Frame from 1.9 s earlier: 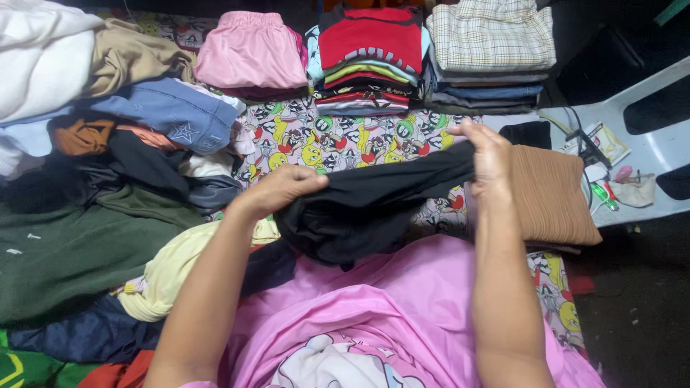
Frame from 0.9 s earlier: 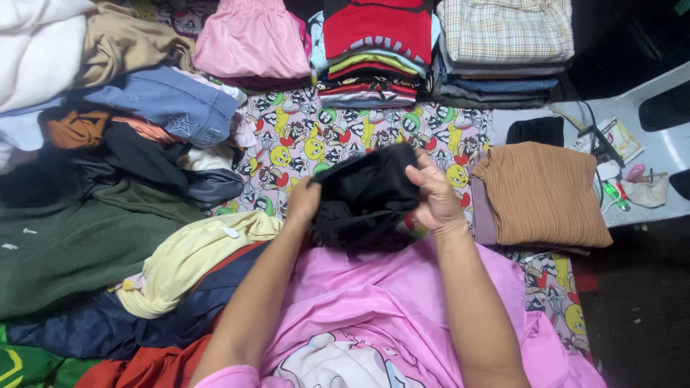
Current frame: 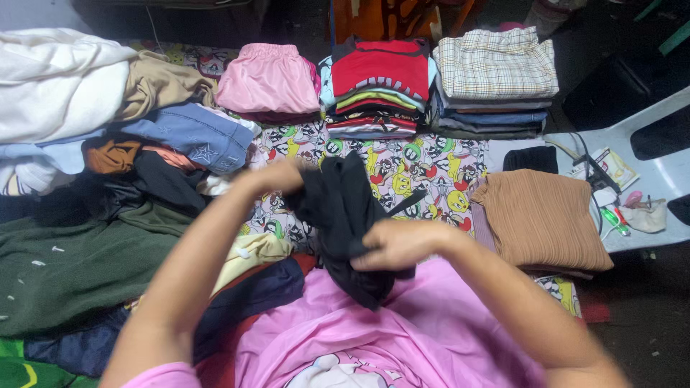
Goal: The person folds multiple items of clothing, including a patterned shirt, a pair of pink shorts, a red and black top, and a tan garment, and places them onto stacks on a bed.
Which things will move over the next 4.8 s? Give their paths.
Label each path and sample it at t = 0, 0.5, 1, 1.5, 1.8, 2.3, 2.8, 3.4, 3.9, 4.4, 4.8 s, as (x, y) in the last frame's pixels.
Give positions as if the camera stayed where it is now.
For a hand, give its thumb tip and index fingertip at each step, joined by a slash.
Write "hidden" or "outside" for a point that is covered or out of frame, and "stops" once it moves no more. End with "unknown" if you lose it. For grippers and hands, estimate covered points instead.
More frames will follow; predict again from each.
black shorts: (347, 221) (347, 192) (356, 163) (338, 183) (338, 166) (363, 197) (360, 227) (329, 220) (365, 216) (353, 154) (354, 187)
left hand: (316, 180)/(318, 176) (306, 135)/(338, 145) (310, 162)/(326, 161) (288, 128)/(305, 142) (281, 186)/(281, 176) (286, 233)/(294, 229) (280, 207)/(263, 198) (288, 179)/(273, 178) (294, 240)/(291, 222) (239, 83)/(226, 80) (219, 173)/(206, 162)
right hand: (366, 258)/(384, 256) (379, 196)/(372, 189) (390, 151)/(382, 136) (402, 232)/(405, 227) (412, 230)/(407, 225) (443, 187)/(452, 169) (443, 200)/(437, 190) (421, 216)/(401, 216) (448, 149)/(444, 153) (486, 105)/(503, 108) (483, 156)/(484, 153)

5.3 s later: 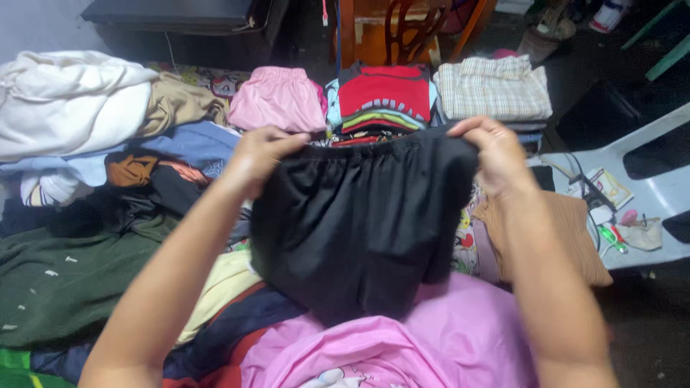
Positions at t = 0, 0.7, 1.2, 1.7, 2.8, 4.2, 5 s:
black shorts: (361, 221) (399, 197) (409, 133) (365, 218) (309, 93) (251, 89) (251, 89)
dark gray garment: (237, 222) (237, 222) (237, 222) (237, 222) hidden (229, 210) (143, 208)
left hand: (304, 138)/(297, 145) (368, 204)/(362, 179) (353, 150)/(368, 113) (335, 269)/(344, 261) (278, 83)/(277, 86) (224, 226)/(212, 207) (142, 212)/(133, 214)
right hand: (460, 130)/(453, 126) (446, 140)/(444, 135) (460, 137)/(461, 126) (409, 263)/(407, 260) (343, 93)/(346, 96) (231, 226)/(233, 219) (168, 225)/(161, 192)

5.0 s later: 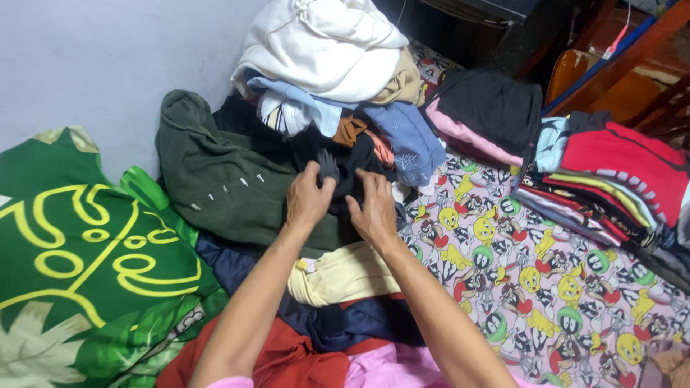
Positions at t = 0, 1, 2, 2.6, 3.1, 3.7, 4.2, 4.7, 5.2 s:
tan garment with black patch: (401, 80) (401, 80) (332, 122) (294, 154) (475, 216) (661, 282) (528, 312) (528, 318) (517, 278)
white garment: (321, 48) (321, 48) (264, 104) (222, 216) stops
dark gray garment: (329, 172) (340, 226) (338, 233) stops
left hand: (330, 177)/(321, 174) (346, 145)/(329, 114) (244, 161)/(226, 163) (302, 153)/(295, 132) (536, 144)/(510, 98) outside/(689, 212) (512, 292)/(506, 264) (501, 258)/(512, 265) (599, 225)/(587, 200)
right hand: (347, 201)/(358, 170) (343, 216)/(350, 203) (294, 158)/(297, 133) (309, 197)/(311, 167) outside/(668, 213) outside (574, 330)/(592, 317) (565, 354)/(578, 349) (601, 318)/(595, 300)

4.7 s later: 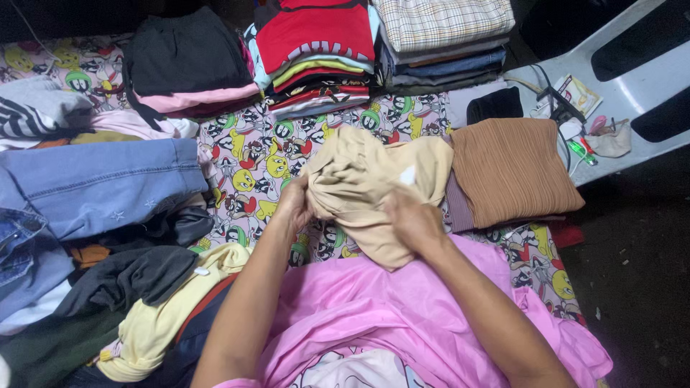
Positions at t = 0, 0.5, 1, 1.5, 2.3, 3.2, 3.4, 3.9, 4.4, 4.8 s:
tan garment with black patch: (372, 192) (326, 185) (342, 205) (334, 223) (344, 217) (335, 200) (334, 198) (333, 230) (332, 220) (312, 192)
left hand: (307, 172)/(321, 169) (240, 122)/(243, 99) (334, 191)/(337, 168) (341, 155)/(355, 146) (318, 168)/(332, 155) (295, 166)/(319, 152) (302, 167)/(323, 156) (309, 183)/(286, 189) (319, 169)/(332, 158) (191, 118)/(167, 102)
right hand: (385, 206)/(394, 193) (378, 164)/(371, 152) (380, 149)/(359, 140) (337, 205)/(345, 158) (378, 144)/(379, 119) (345, 178)/(341, 144) (358, 171)/(348, 164) (366, 149)/(336, 146) (348, 170)/(330, 149) (381, 160)/(377, 128)

